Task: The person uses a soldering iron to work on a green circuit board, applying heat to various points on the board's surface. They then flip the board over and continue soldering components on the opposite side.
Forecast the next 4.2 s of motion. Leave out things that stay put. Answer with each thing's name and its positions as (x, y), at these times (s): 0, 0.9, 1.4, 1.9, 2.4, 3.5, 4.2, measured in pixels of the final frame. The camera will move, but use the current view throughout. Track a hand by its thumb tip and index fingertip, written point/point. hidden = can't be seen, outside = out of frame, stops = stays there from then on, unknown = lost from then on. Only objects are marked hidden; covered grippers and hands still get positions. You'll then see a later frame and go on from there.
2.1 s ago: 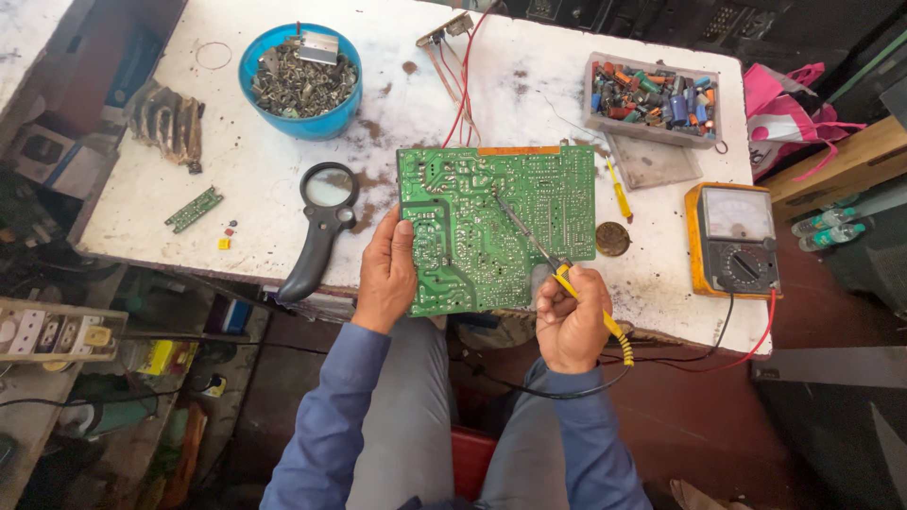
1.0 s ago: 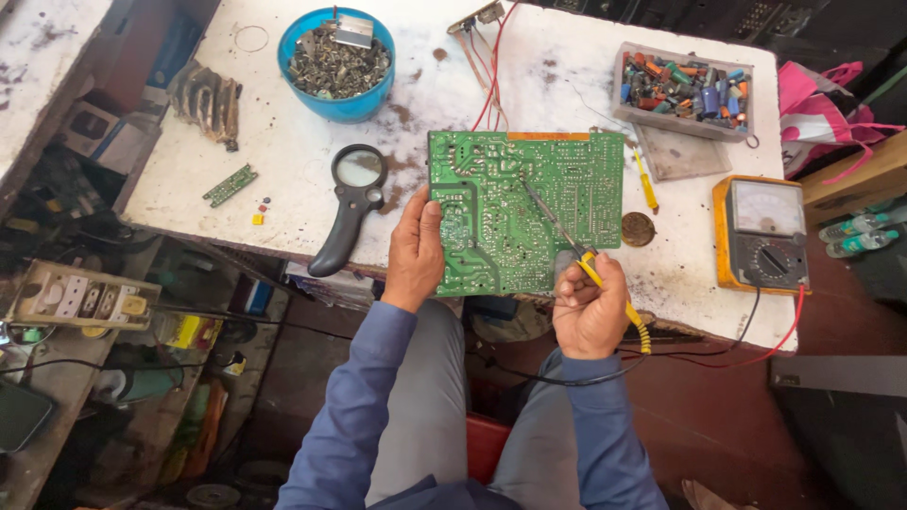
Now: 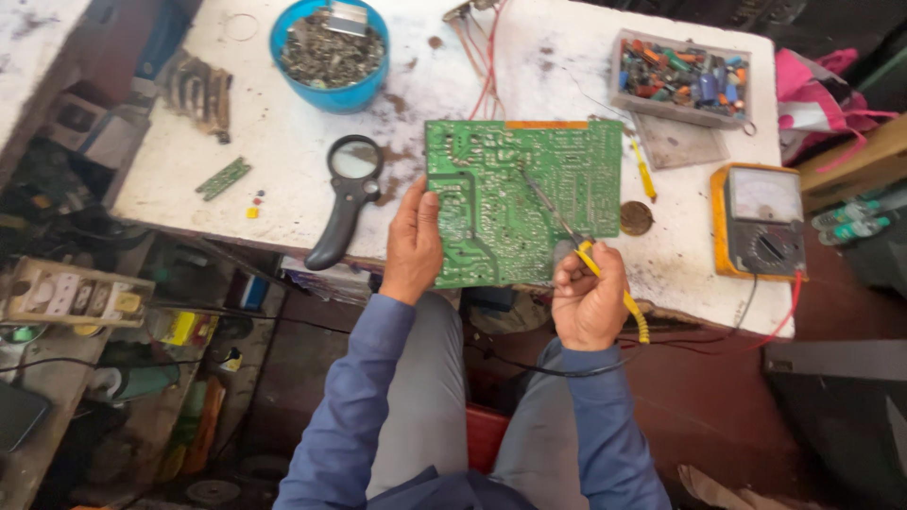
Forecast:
yellow soldering iron: (585, 252) (686, 279) (668, 283) (581, 255) stops
right hand: (606, 247)/(593, 250) (698, 274)/(692, 284) (687, 279)/(678, 282) (602, 251)/(592, 259) (598, 253)/(590, 260) (593, 257)/(580, 261) (597, 256)/(582, 258)

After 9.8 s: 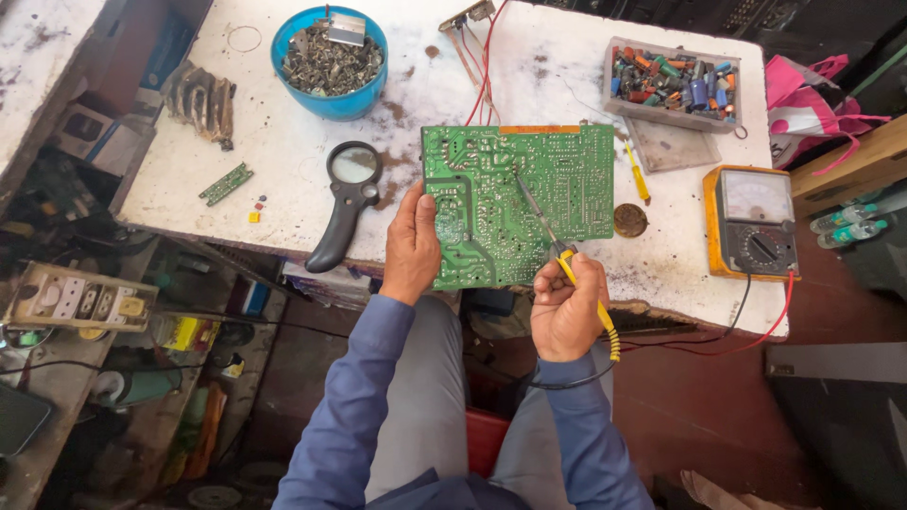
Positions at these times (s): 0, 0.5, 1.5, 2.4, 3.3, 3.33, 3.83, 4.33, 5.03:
large green and brown circuit board: (517, 203) (518, 203) (529, 214) (529, 214) (526, 206) (526, 207) (549, 180) (535, 191) (522, 201)
yellow soldering iron: (565, 259) (566, 260) (698, 334) (652, 330) (632, 357) (640, 362) (703, 386) (738, 417) (719, 411)
left hand: (429, 198)/(433, 178) (429, 200)/(433, 178) (418, 227)/(417, 201) (452, 317)/(452, 310) (451, 185)/(460, 199) (455, 184)/(465, 195) (539, 145)/(523, 100) unknown
right hand: (586, 257)/(574, 263) (585, 259)/(571, 262) (725, 338)/(707, 337) (654, 340)/(663, 326) (654, 370)/(651, 347) (661, 374)/(659, 351) (726, 403)/(724, 380) (756, 432)/(757, 412) (741, 426)/(735, 406)

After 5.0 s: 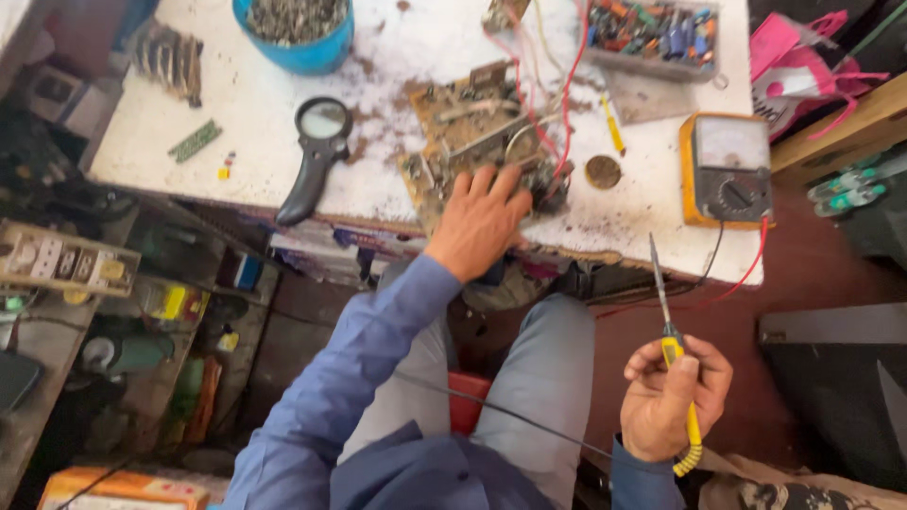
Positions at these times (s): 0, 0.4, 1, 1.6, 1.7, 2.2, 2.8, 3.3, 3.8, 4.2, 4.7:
yellow soldering iron: (673, 350) (627, 347) (556, 324) (546, 324) (538, 325) (520, 311) (515, 313) (514, 310) (520, 304) (514, 306) (536, 319)
left hand: (524, 249)/(522, 203) (426, 242)/(423, 218) (458, 252)/(438, 228) (438, 239)/(437, 232) (438, 238)/(437, 230) (435, 239)/(433, 226) (436, 239)/(434, 226) (441, 239)/(436, 226) (440, 237)/(435, 226) (439, 235)/(437, 225) (330, 269)/(327, 250)
right hand: (692, 363)/(689, 346) (654, 350)/(629, 331) (576, 327)/(565, 314) (565, 326)/(554, 313) (558, 324)/(547, 311) (535, 312)/(528, 300) (526, 317)/(525, 301) (525, 313)/(521, 299) (534, 303)/(527, 297) (525, 308)/(521, 297) (553, 319)/(544, 310)

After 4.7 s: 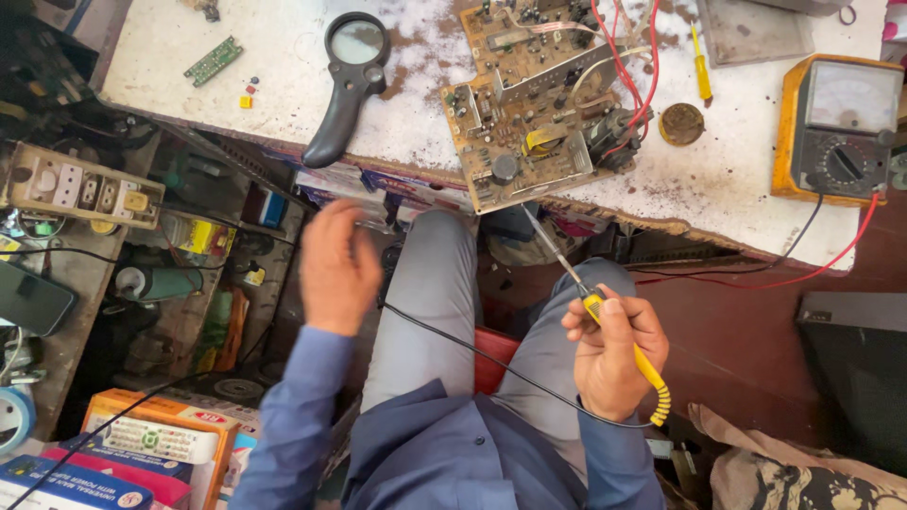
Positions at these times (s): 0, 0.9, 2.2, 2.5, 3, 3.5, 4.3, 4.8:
yellow soldering iron: (592, 303) (539, 283) (555, 273) (551, 273) (554, 274) (560, 273) (584, 296) (745, 313)
left hand: (366, 234)/(364, 212) (481, 203)/(479, 187) (481, 200)/(477, 189) (482, 198)/(479, 189) (483, 196)/(480, 189) (480, 198)/(477, 189) (355, 245)/(351, 240) (287, 283)/(278, 284)
right hand: (613, 305)/(602, 293) (553, 286)/(552, 281) (576, 269)/(562, 285) (572, 272)/(558, 285) (576, 270)/(564, 282) (583, 270)/(568, 282) (611, 296)/(595, 302) (773, 321)/(745, 314)

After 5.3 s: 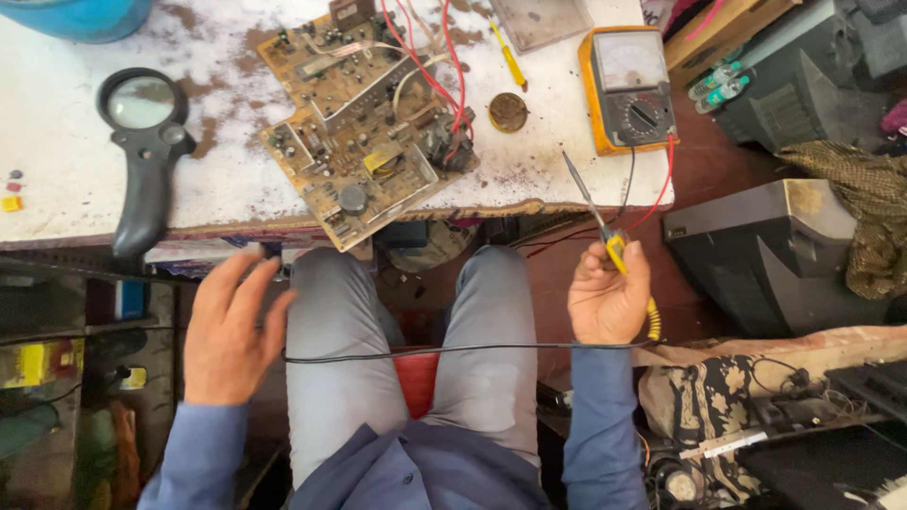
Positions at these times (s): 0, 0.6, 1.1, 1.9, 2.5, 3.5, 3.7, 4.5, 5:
large green and brown circuit board: (363, 125) (368, 145) (372, 148) (374, 150) (372, 152) (370, 150) (371, 150) (372, 145) (361, 152)
yellow soldering iron: (615, 246) (563, 176) (526, 316) (503, 318) (500, 319) (499, 316) (501, 314) (557, 304) (590, 259)
left hand: (286, 299)/(269, 265) (365, 266)/(352, 214) (414, 265)/(385, 221) stops
right hand: (631, 246)/(617, 241) (575, 170)/(577, 179) (548, 310)/(537, 318) (529, 315)/(507, 321) (524, 316)/(505, 322) (521, 312)/(506, 323) (525, 311)/(508, 321) (580, 298)/(557, 308) (615, 260)/(599, 260)

